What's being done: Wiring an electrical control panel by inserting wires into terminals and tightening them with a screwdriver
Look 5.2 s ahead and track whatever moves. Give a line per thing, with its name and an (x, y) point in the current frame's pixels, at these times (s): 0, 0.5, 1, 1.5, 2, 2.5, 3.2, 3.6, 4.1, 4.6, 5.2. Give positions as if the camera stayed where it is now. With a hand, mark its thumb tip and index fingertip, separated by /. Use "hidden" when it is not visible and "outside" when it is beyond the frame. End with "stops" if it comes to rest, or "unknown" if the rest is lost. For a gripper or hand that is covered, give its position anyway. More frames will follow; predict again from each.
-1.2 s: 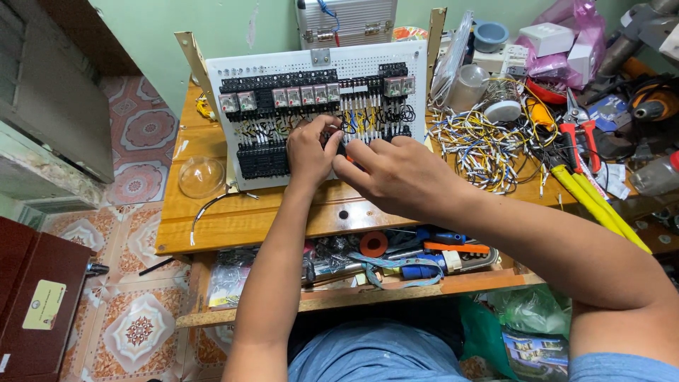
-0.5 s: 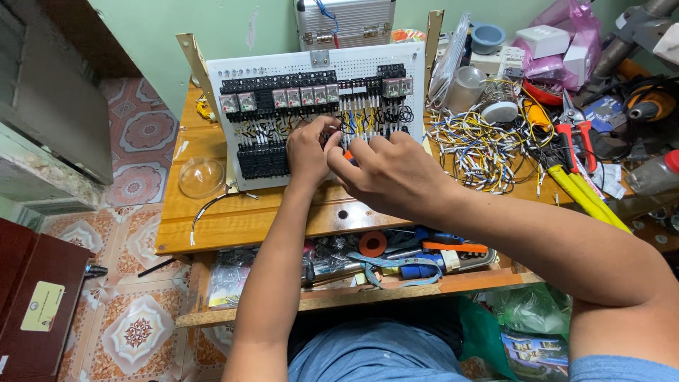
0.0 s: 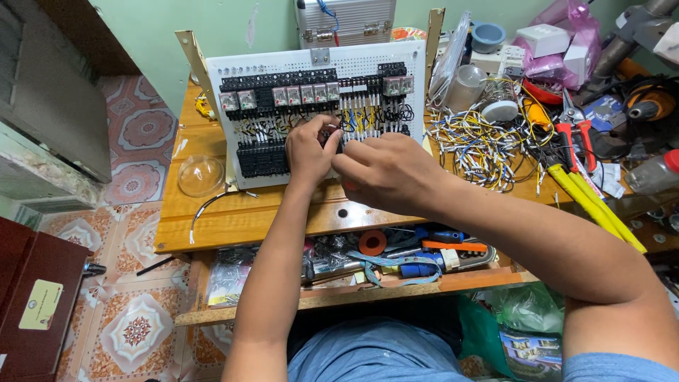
orange and blue screwdriver: (348, 176) (382, 120) (358, 138) (356, 136) (355, 138) (372, 125) (378, 124) (379, 122) (393, 111) (377, 107) (365, 116)
short black wire with white ends: (328, 131) (320, 125) (330, 123) (333, 119) stops
left hand: (339, 133)/(337, 123) (336, 121)/(327, 111) (339, 120)/(335, 116) (339, 117)/(336, 116) stops
right hand: (344, 178)/(347, 170) (365, 122)/(367, 116) (351, 139)/(350, 128) (352, 139)/(350, 129) (352, 142)/(349, 130) (362, 121)/(360, 117) (364, 119)/(363, 115) (362, 121)/(363, 111) (383, 107)/(390, 98) (371, 114)/(379, 98) (359, 123)/(363, 108)

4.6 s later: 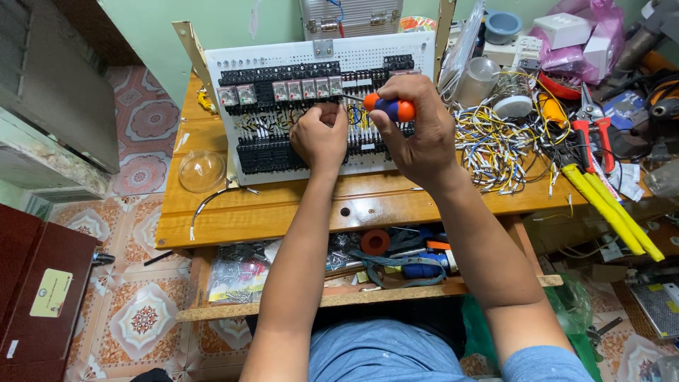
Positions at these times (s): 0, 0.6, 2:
orange and blue screwdriver: (380, 104) (367, 114) hidden
left hand: (342, 110)/(338, 111) (342, 109)/(339, 112) (332, 122)/(338, 116)
right hand: (374, 111)/(382, 95) (360, 121)/(365, 106) (332, 111)/(349, 115)

